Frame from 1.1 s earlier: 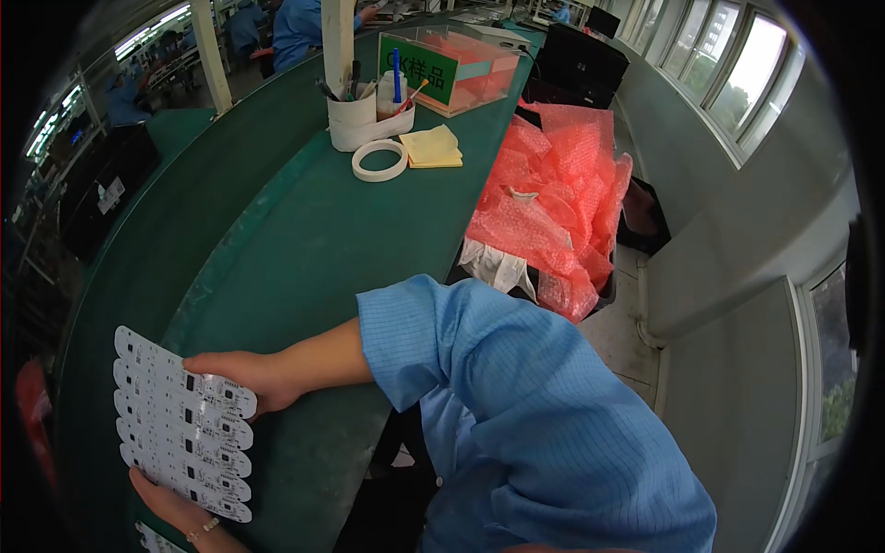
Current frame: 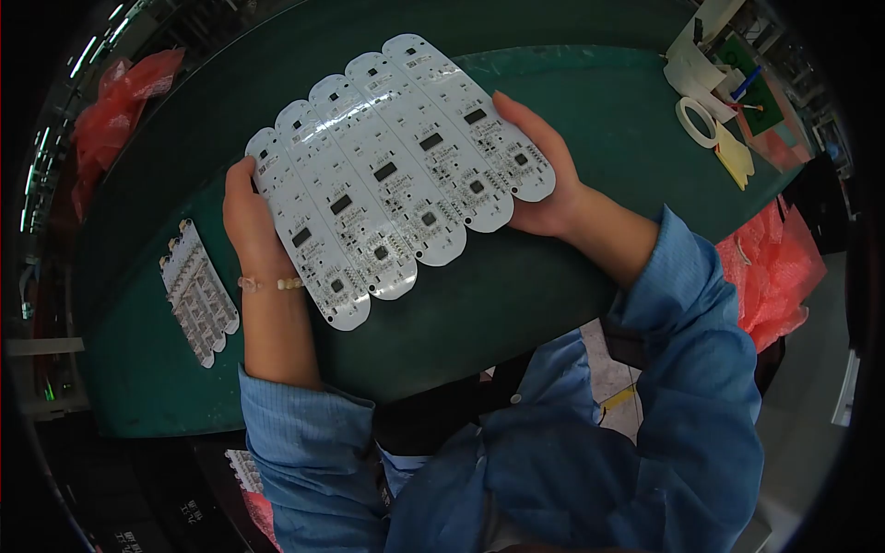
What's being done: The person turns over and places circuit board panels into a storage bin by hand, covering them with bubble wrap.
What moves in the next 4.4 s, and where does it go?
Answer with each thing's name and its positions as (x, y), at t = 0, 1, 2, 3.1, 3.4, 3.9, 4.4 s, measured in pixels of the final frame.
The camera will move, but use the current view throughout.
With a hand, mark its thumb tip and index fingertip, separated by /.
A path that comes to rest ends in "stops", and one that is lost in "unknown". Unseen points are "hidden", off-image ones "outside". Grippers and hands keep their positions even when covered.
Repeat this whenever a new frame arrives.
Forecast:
white multi-strip circuit board panel: (394, 177) (388, 169) (335, 247) (361, 468) (328, 520) (308, 537) (337, 516)
left hand: (252, 159)/(278, 146) (253, 153)/(277, 139) (343, 366)/(293, 307) (286, 489)/(269, 488) (314, 532)/(309, 505) (308, 547)/(305, 534) (343, 527)/(334, 530)
right hand: (503, 95)/(430, 109) (504, 97)/(433, 112) (454, 262)/(407, 206) (399, 486)/(383, 463) (362, 525)/(344, 517) (389, 502)/(368, 493) (422, 462)/(401, 448)

